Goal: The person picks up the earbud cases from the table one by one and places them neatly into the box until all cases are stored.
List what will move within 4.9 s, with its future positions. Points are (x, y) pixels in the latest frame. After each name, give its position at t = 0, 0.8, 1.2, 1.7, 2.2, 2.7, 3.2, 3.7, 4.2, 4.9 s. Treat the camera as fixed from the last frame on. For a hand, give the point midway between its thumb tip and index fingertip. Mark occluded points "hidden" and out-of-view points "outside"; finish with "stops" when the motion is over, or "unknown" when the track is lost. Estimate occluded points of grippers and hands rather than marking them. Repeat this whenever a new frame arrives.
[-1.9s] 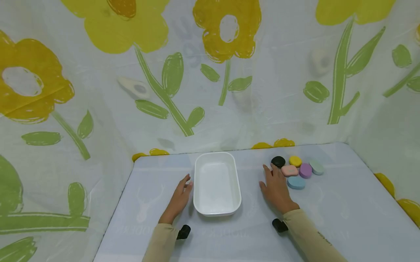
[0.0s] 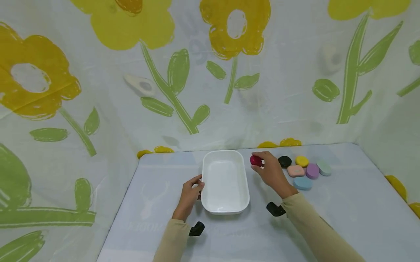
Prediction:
red round earbud case: (256, 160) (230, 160) (227, 160) (224, 162) (223, 167) stops
right hand: (252, 161) (227, 162) (223, 161) (222, 163) (235, 160) (262, 165) (284, 176) (303, 180) (305, 183) (299, 187)

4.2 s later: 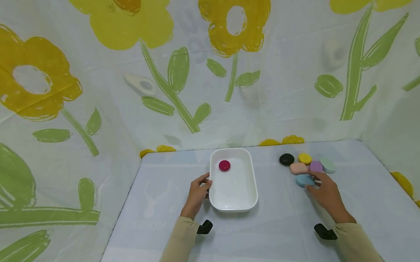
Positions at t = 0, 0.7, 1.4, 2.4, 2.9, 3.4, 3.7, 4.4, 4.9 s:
light blue oval earbud case: (304, 180) (301, 183) (285, 175) (251, 166) (239, 164) (234, 165) (231, 167) (225, 176) (225, 177)
right hand: (308, 181) (302, 185) (284, 177) (251, 167) (239, 164) (233, 165) (230, 169) (227, 173) (237, 168)

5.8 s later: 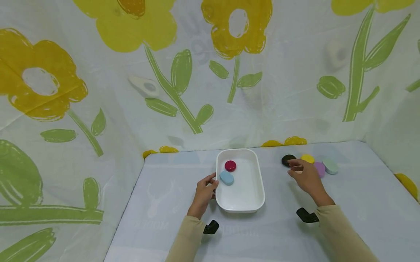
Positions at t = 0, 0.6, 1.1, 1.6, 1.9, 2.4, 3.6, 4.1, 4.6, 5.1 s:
pink rectangular earbud case: (300, 169) (299, 169) (300, 170) (296, 172) (296, 173) (295, 174) (294, 177) (283, 175) (269, 172) (252, 171)
right hand: (288, 168) (303, 172) (304, 172) (300, 173) (298, 176) (298, 178) (295, 179) (284, 177) (269, 173) (251, 172)

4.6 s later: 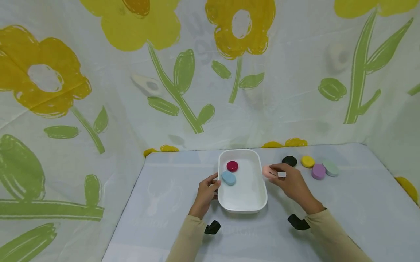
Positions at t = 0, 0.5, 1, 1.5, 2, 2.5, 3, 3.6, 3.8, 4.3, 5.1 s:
pink rectangular earbud case: (270, 172) (252, 171) (241, 177) (234, 180) (232, 185) (232, 191) stops
right hand: (270, 173) (252, 172) (239, 179) (232, 184) (231, 189) (247, 181) (284, 173) (318, 173) (320, 173) (317, 172) (315, 174)

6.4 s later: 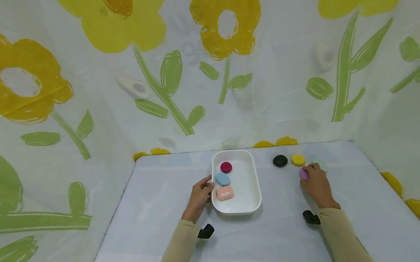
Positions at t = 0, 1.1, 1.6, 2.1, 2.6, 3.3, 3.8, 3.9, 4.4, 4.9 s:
purple oval earbud case: (304, 174) (304, 176) (302, 177) (300, 178) (280, 175) (250, 180) (237, 190) (236, 193) (231, 201) (230, 201)
right hand: (304, 175) (304, 177) (302, 178) (299, 178) (276, 175) (247, 181) (233, 193) (232, 196) (227, 204) (226, 205)

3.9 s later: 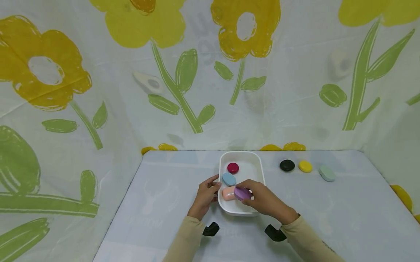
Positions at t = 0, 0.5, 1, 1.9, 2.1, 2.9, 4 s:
purple oval earbud case: (242, 194) (237, 201) (236, 202) (235, 207) stops
right hand: (238, 197) (233, 204) (231, 205) (238, 200) (251, 191) (315, 175) (325, 173)

